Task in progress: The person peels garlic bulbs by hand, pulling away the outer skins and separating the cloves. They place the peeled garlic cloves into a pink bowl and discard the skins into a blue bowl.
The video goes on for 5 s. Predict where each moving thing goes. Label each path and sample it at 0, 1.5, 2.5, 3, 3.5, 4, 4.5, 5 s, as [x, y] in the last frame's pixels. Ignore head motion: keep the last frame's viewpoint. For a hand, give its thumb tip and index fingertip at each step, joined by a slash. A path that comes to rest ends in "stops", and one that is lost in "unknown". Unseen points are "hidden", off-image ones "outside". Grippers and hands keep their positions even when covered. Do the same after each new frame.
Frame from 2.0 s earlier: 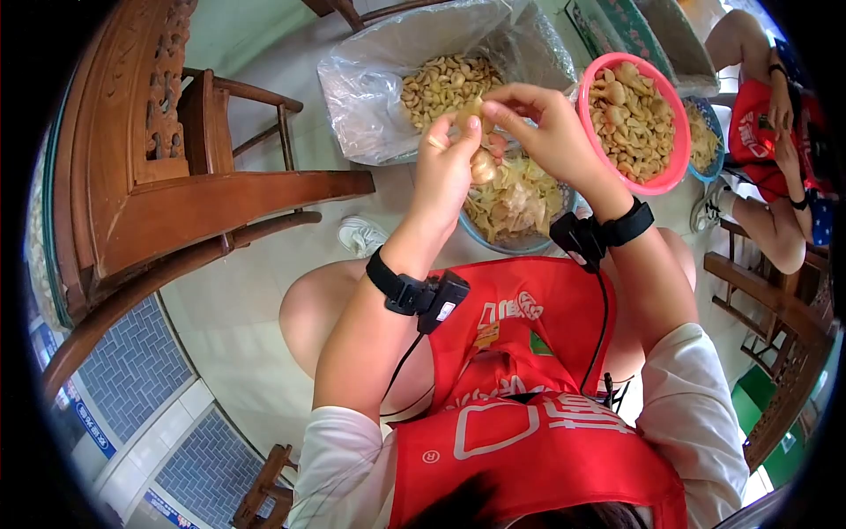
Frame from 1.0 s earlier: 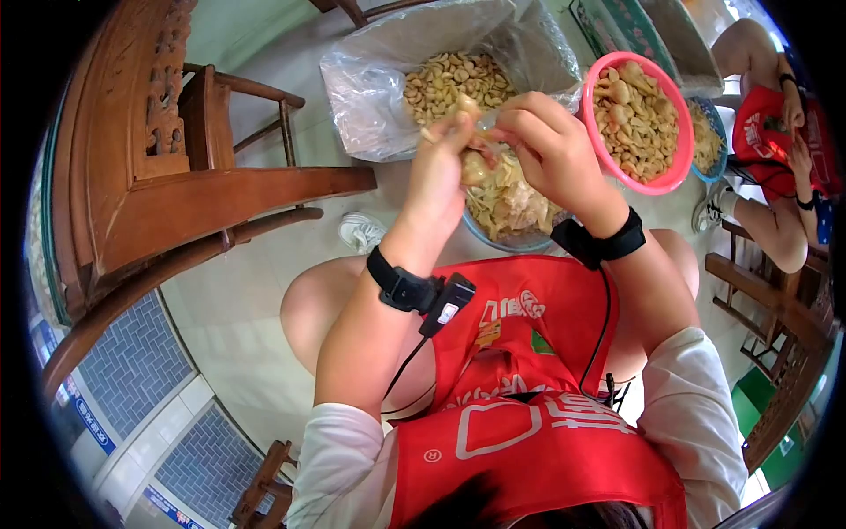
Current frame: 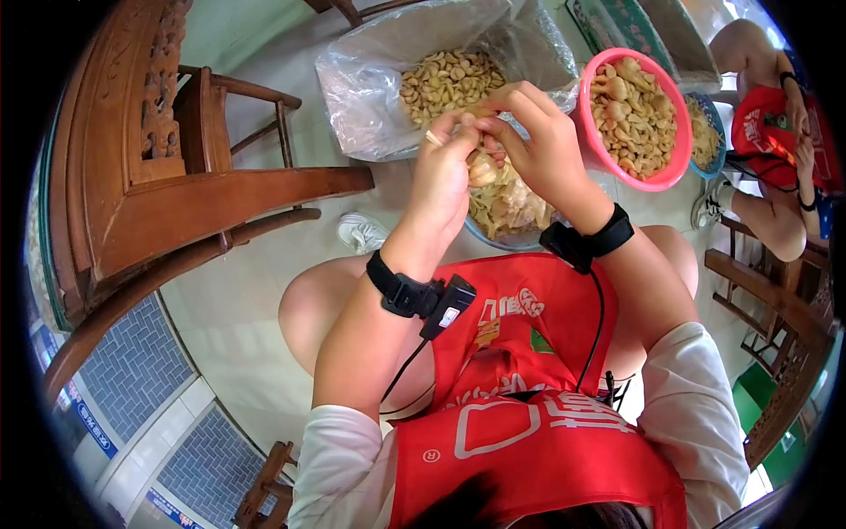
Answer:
garlic bulb with long thin stem: [476, 145] [500, 118] [490, 123] [493, 118] [491, 117] [485, 117] [488, 137] [496, 143]
peeled garlic clove: hidden hidden hidden hidden [522, 122] [510, 67] hidden hidden
left hand: [475, 124]/[483, 117] [506, 119]/[509, 115] [493, 127]/[485, 128] [491, 121]/[493, 121] [490, 126]/[484, 130] [487, 120]/[488, 124] [494, 133]/[489, 139] [498, 140]/[492, 153]
right hand: [485, 125]/[491, 112] [514, 112]/[519, 111] [503, 128]/[497, 126] [499, 126]/[498, 126] [500, 122]/[497, 121] [520, 78]/[513, 75] [508, 132]/[516, 127] [504, 137]/[509, 132]

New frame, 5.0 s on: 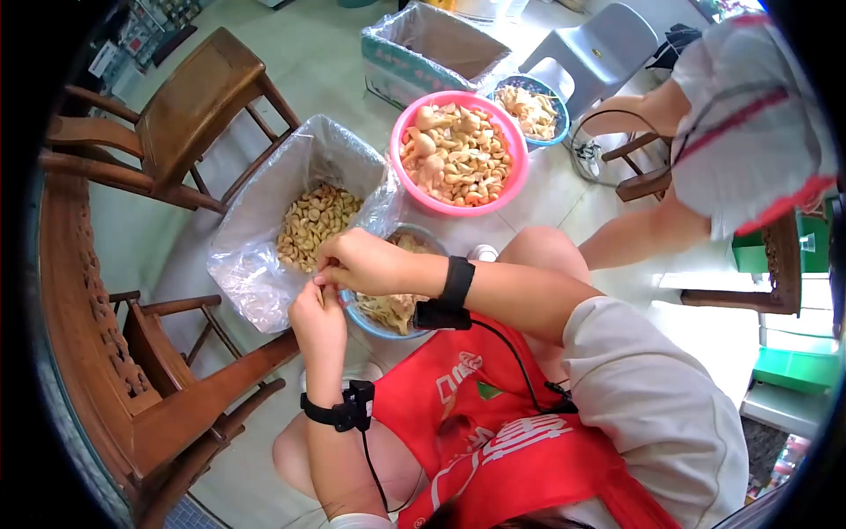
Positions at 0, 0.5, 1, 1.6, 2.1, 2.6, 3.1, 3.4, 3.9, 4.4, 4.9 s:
garlic bulb with long thin stem: [325, 284] [322, 275] [323, 275] [326, 280] [304, 271] [298, 273] [308, 272] [307, 277] [305, 273] stops
peeled garlic clove: hidden [327, 229] [309, 227] hidden hidden hidden hidden hidden hidden hidden hidden
left hand: [326, 280]/[331, 290] [327, 270]/[335, 284] [332, 272]/[331, 270] [354, 287]/[313, 259] [320, 273]/[304, 258] [311, 274]/[305, 259] [320, 273]/[307, 257] [317, 272]/[313, 258] [320, 275]/[300, 260] [309, 273]/[293, 261] [313, 270]/[298, 261]
right hand: [322, 280]/[328, 271] [320, 228]/[331, 246] [315, 226]/[318, 211] [328, 286]/[321, 271] [319, 251]/[318, 239] [324, 226]/[327, 231] [316, 264]/[312, 252] [318, 267]/[313, 258] [314, 259]/[316, 254] [329, 238]/[334, 232] [308, 258]/[310, 257]

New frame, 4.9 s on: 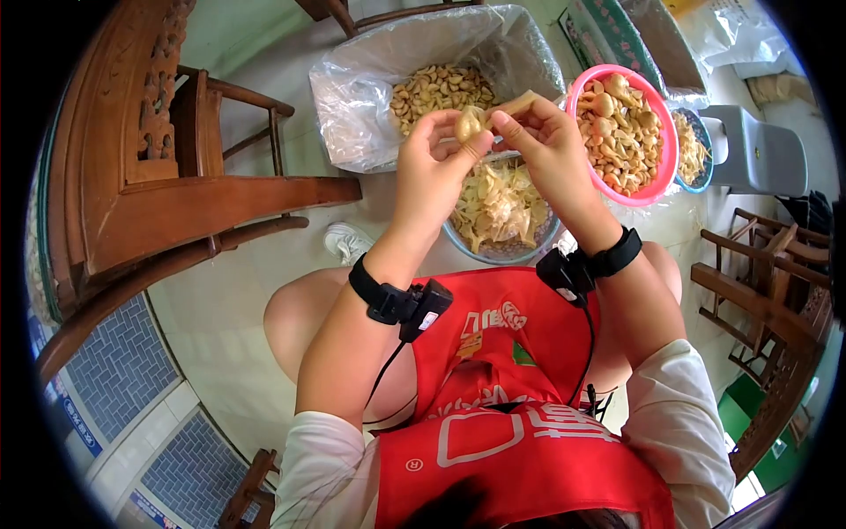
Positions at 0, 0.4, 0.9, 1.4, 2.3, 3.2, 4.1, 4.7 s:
garlic bulb with long thin stem: [472, 127] [456, 123] [465, 127] [484, 131] [471, 136] [425, 105] [466, 125] [468, 127]
left hand: [491, 135]/[468, 115] [462, 121]/[454, 106] [479, 133]/[462, 105] [494, 140]/[482, 112] [475, 136]/[474, 121] [429, 102]/[431, 94] [473, 130]/[469, 112] [471, 133]/[462, 114]
right hand: [493, 120]/[490, 121] [505, 116]/[500, 121] [506, 112]/[514, 92] [506, 118]/[506, 121] [516, 108]/[520, 105] [481, 173]/[483, 167] [485, 122]/[493, 115] [498, 117]/[496, 112]

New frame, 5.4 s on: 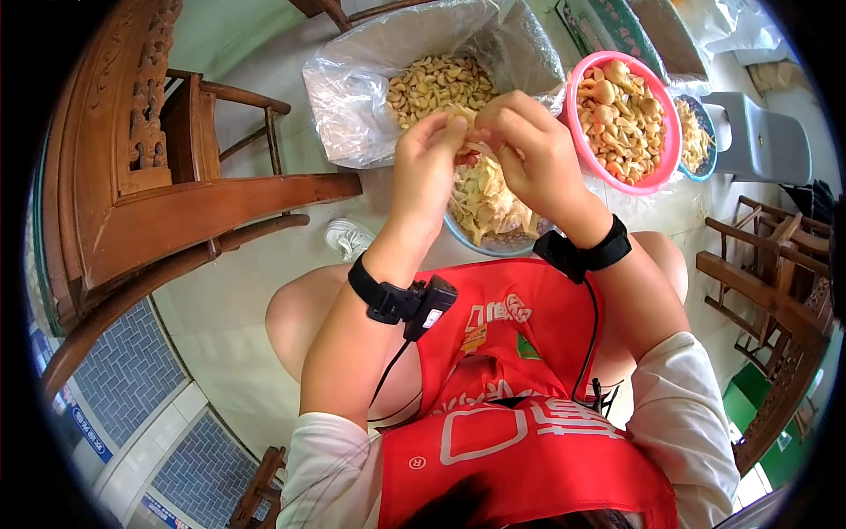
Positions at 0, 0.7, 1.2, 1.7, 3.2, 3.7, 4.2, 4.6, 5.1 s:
garlic bulb with long thin stem: [464, 130] [466, 131] [473, 129] [472, 144] [488, 126] [455, 120] [455, 135] [444, 140] [448, 139]
left hand: [462, 117]/[471, 115] [469, 125]/[464, 115] [461, 112]/[471, 114] [473, 122]/[485, 124] [483, 123]/[484, 113] [456, 122]/[449, 111] [463, 131]/[469, 124] [448, 126]/[452, 124] [459, 135]/[456, 126]
right hand: [499, 133]/[490, 125] [474, 124]/[474, 113] [494, 119]/[489, 107] [488, 128]/[486, 122] [520, 102]/[507, 113] [517, 151]/[518, 145] [480, 138]/[484, 122] [479, 136]/[486, 124] [464, 136]/[466, 126]

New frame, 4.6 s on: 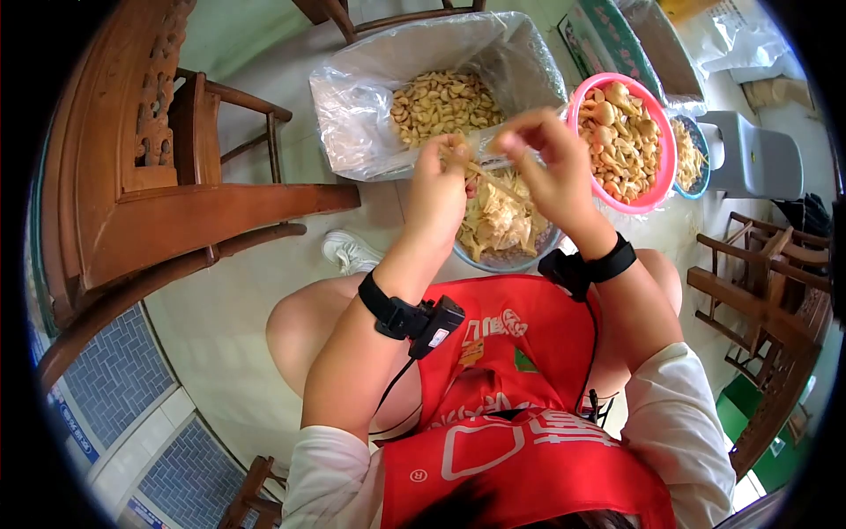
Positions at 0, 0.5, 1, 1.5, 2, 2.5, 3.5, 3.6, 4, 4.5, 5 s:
garlic bulb with long thin stem: [456, 157] [460, 157] [476, 156] [491, 168] [480, 166] [478, 165] [479, 162] [472, 160] [467, 165] [475, 166] [492, 176]
left hand: [461, 144]/[464, 142] [470, 154]/[467, 144] [481, 158]/[471, 133] [495, 176]/[492, 145] [487, 168]/[479, 127] [485, 165]/[482, 139] [486, 158]/[486, 133] [482, 157]/[479, 137] [481, 163]/[473, 153] [487, 167]/[478, 155] [506, 207]/[507, 182]
right hand: [494, 156]/[501, 145] [479, 155]/[480, 146] [494, 145]/[494, 148] [492, 161]/[497, 161] [489, 155]/[488, 173] [505, 125]/[509, 153] [509, 134]/[493, 137] [516, 129]/[492, 132] [506, 133]/[505, 103] [485, 157]/[483, 150] [512, 122]/[524, 88]

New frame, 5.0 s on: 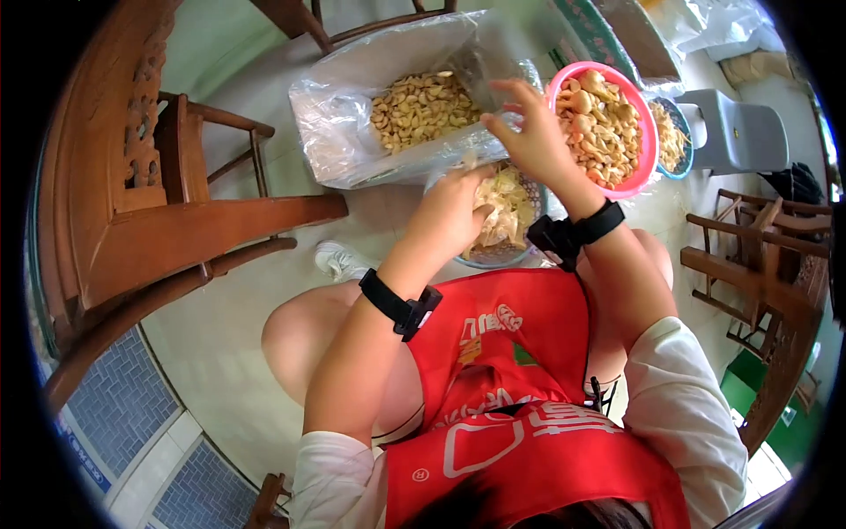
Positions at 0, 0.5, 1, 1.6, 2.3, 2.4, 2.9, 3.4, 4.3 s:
whole unpeeled garlic bulb: [592, 82] [592, 82] [592, 82] [595, 85] [620, 65] [617, 55] [500, 30] [475, 35] [483, 97]
left hand: [488, 201]/[487, 176] [477, 203]/[478, 172] [427, 225]/[425, 195] [459, 238]/[464, 207] [459, 243]/[462, 220] [461, 246]/[460, 229] [454, 244]/[458, 239] [441, 243]/[447, 237] [395, 156]/[370, 136]
right hand: [487, 117]/[497, 83] [537, 178]/[543, 151] [714, 200]/[731, 182] [615, 98]/[615, 79] [616, 55]/[616, 55] [624, 43]/[612, 42] [474, 28]/[470, 31] [434, 50]/[448, 38] [459, 67]/[431, 92]

